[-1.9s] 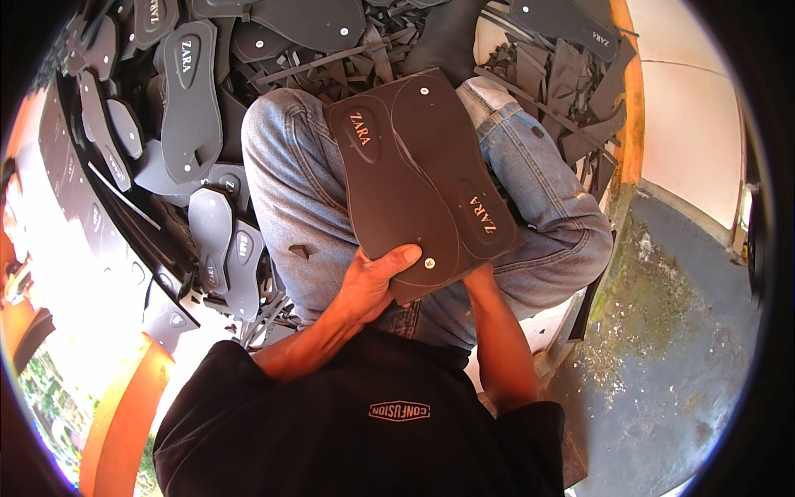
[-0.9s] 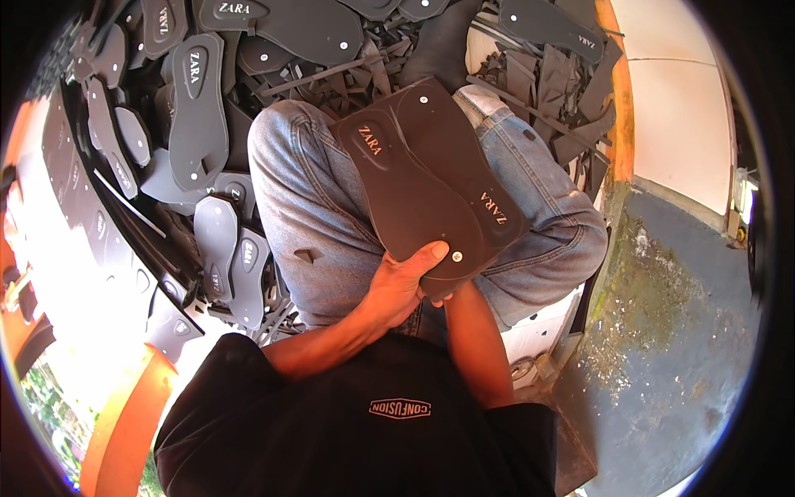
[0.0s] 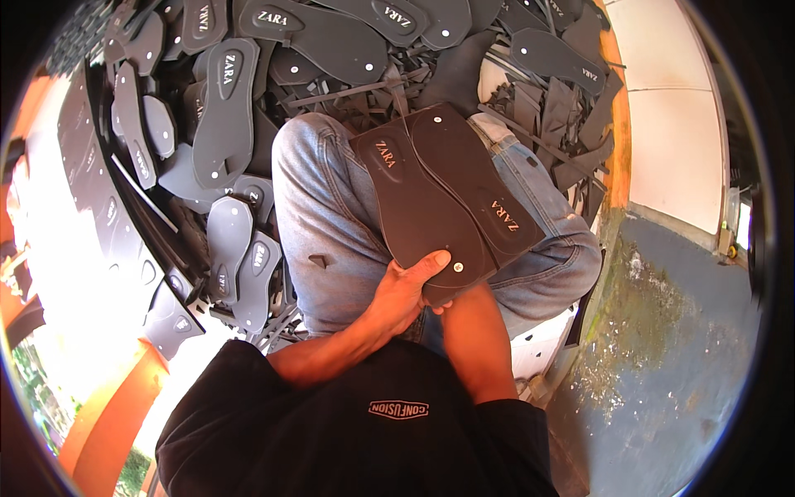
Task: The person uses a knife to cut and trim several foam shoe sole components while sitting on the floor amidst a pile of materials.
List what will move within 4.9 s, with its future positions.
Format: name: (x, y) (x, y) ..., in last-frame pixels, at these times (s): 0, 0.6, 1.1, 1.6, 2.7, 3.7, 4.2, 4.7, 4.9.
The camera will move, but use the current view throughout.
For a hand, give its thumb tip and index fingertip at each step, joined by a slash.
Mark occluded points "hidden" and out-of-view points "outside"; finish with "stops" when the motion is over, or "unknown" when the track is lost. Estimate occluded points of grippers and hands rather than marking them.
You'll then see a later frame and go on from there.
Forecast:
black ZARA foam sole: (417, 211) (302, 260) (340, 229) (397, 298) (444, 208) (461, 216) (424, 223) (410, 300) (411, 300)
black ZARA foam sole: (475, 178) (457, 175) stops
pointed steel cutting knife: hidden (406, 140) (467, 270) (457, 278) (564, 213) (493, 263) (495, 257) (458, 272) (457, 271)
left hand: (442, 251)/(449, 256) (285, 312)/(306, 286) (277, 168)/(290, 158) (387, 215)/(394, 223) (453, 248)/(454, 246) (455, 246)/(455, 251) (389, 219)/(397, 218) (403, 196)/(401, 213) (408, 201)/(407, 215)
right hand: (421, 185)/(434, 178) (400, 142)/(385, 175) (440, 284)/(448, 299) (448, 275)/(466, 292) (525, 204)/(513, 215) (488, 273)/(490, 286) (459, 280)/(460, 289) (449, 277)/(464, 299) (448, 276)/(463, 296)

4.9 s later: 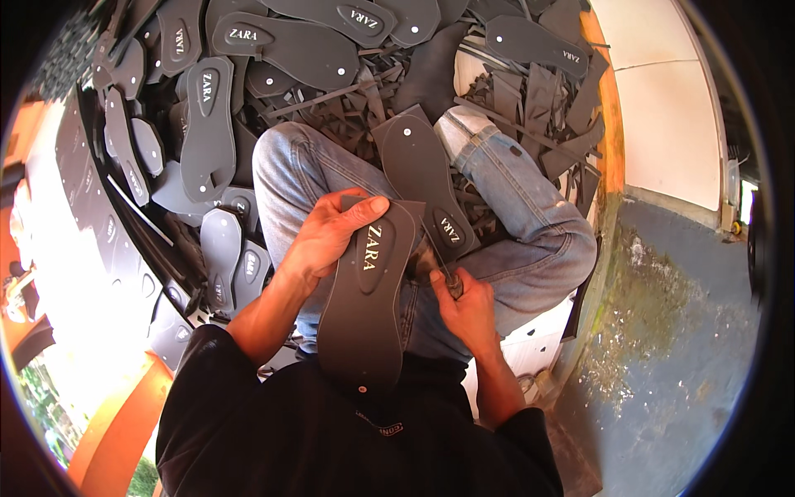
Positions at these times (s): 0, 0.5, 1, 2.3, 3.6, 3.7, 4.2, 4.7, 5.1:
black ZARA foam sole: (368, 296) (380, 297) (410, 159) outside outside stops
black ZARA foam sole: (422, 176) (422, 176) (422, 176) (422, 176) (451, 207) (450, 207) (409, 270) (428, 169) (421, 159)
pointed steel cutting knife: (446, 268) (473, 210) (521, 224) (498, 236) (551, 141) (550, 139) (522, 186) (541, 234) (501, 254)
left hand: (383, 200)/(385, 214) (412, 215)/(412, 226) (451, 217)/(455, 211) (414, 91)/(402, 98) (463, 156)/(467, 131) (462, 155)/(466, 131) (451, 177)/(460, 181) (463, 185)/(466, 203) (464, 166)/(463, 180)
right hand: (436, 274)/(453, 294) (442, 217)/(444, 223) (479, 226)/(476, 242) (479, 247)/(482, 265) (521, 163)/(508, 169) (519, 163)/(508, 169) (494, 204)/(488, 214) (504, 235)/(499, 253) (489, 254)/(497, 281)

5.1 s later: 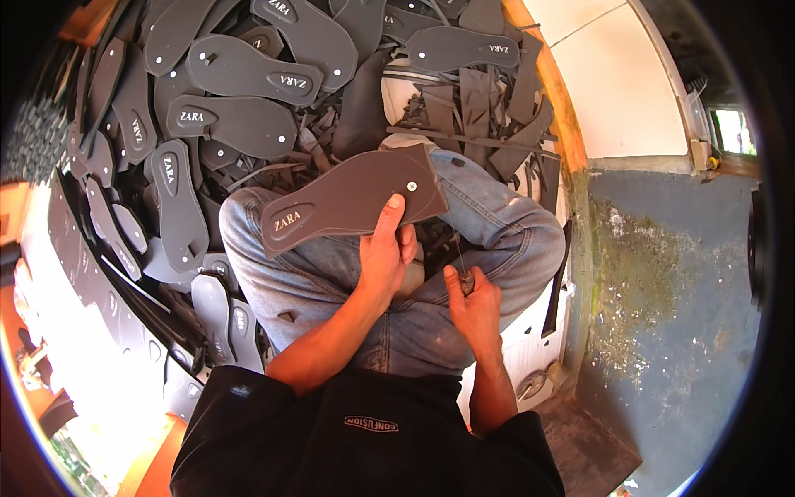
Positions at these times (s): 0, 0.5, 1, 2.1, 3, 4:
black ZARA foam sole: (355, 199) (362, 202) (359, 222) (349, 336) (349, 208) (339, 242)
pointed steel cutting knife: (462, 266) (460, 260) (447, 231) (419, 292) (508, 207) (432, 250)
left hand: (396, 195)/(402, 207) (402, 205)/(411, 217) (401, 229)/(406, 239) (333, 245)/(341, 254) (365, 235)/(381, 243) (385, 278)/(394, 282)
right hand: (449, 269)/(465, 292) (454, 270)/(463, 289) (434, 241)/(444, 246) (403, 294)/(421, 305) (463, 210)/(459, 227) (422, 265)/(428, 277)

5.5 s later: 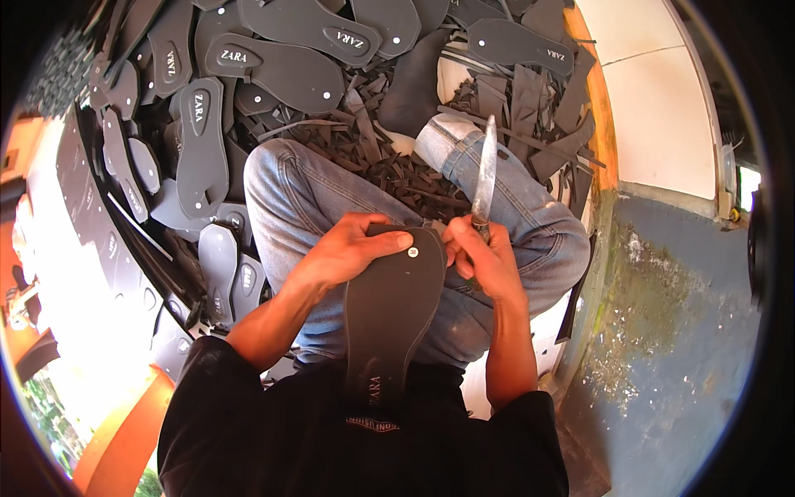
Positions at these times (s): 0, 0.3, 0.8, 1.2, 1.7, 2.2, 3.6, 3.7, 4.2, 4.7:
black ZARA foam sole: (389, 317) (403, 191) (401, 204) (394, 209) (379, 220) outside outside stops
pointed steel cutting knife: (482, 199) (556, 212) (485, 290) (480, 293) (453, 247) (485, 231) (587, 169) (567, 158) (547, 172) (562, 144)
left hand: (413, 227)/(408, 243) (415, 214)/(423, 218) (437, 230)/(442, 237) (432, 238)/(435, 245) (417, 259)/(418, 258) (324, 44)/(330, 45) (373, 126)/(371, 125) (368, 121)/(367, 121) (339, 111)/(340, 109) (230, 217)/(231, 214)
right hand: (450, 226)/(445, 237) (512, 208)/(503, 226) (474, 293)/(483, 313) (468, 298)/(474, 316) (448, 265)/(455, 273) (465, 245)/(468, 258) (573, 177)/(577, 182) (556, 167)/(560, 173) (537, 182)/(544, 187) (550, 155)/(551, 157)

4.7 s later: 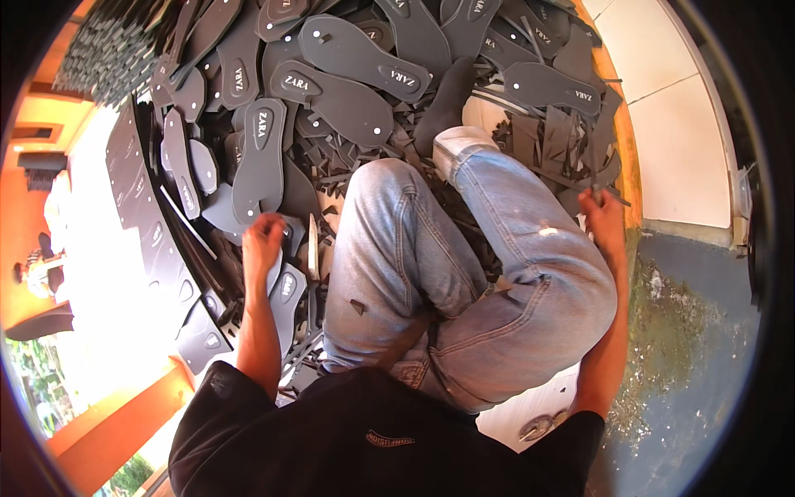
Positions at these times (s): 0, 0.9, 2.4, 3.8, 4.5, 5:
pointed steel cutting knife: (594, 186) (548, 193) (507, 204) (504, 211) (506, 212) (485, 210)
curved knife with dark handle: (313, 263) (321, 272) (377, 168) (421, 182) (447, 183) (435, 208)
left hand: (284, 225)/(285, 222) (309, 315)/(300, 301) (355, 221)/(370, 204) (391, 216)/(387, 217) (408, 224)/(405, 223) (412, 223)/(407, 221)
right hand: (582, 197)/(584, 199) (525, 215)/(523, 215) (507, 230)/(495, 225) (503, 233)/(493, 238) (510, 236)/(499, 244) (501, 233)/(488, 240)

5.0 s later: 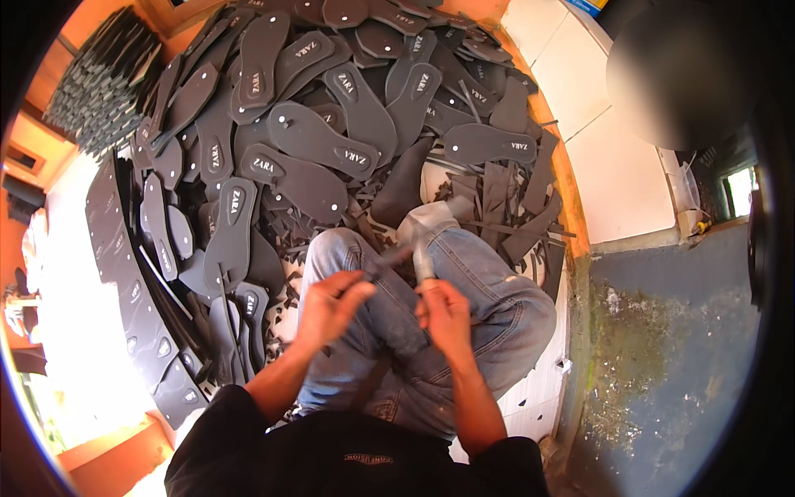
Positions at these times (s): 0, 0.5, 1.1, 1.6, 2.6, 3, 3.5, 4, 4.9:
pointed steel cutting knife: (422, 263) (411, 269) (444, 272) (429, 270) (464, 261) (452, 276) (447, 276) (451, 274) (477, 269)
curved knife with dark handle: (376, 267) (389, 285) (332, 257) (354, 250) (268, 259) hidden hidden hidden hidden
long foam sheet of sole outlines: (127, 276) (127, 276) (127, 276) (127, 276) (127, 276) (127, 276) (127, 274) (121, 278) (299, 253)
left hand: (358, 282)/(355, 281) (370, 292)/(360, 277) (338, 292)/(332, 283) (341, 288)/(337, 282) (271, 297)/(263, 295) (170, 334)/(165, 329) (144, 360)/(142, 374) (132, 356)/(140, 353) (242, 352)/(260, 364)
right hand: (438, 282)/(428, 290) (442, 287)/(433, 295) (437, 287)/(428, 297) (429, 287)/(420, 294) (465, 279)/(454, 286) (445, 292)/(448, 290) (441, 295)/(446, 291) (443, 296)/(449, 293) (457, 280)/(455, 283)

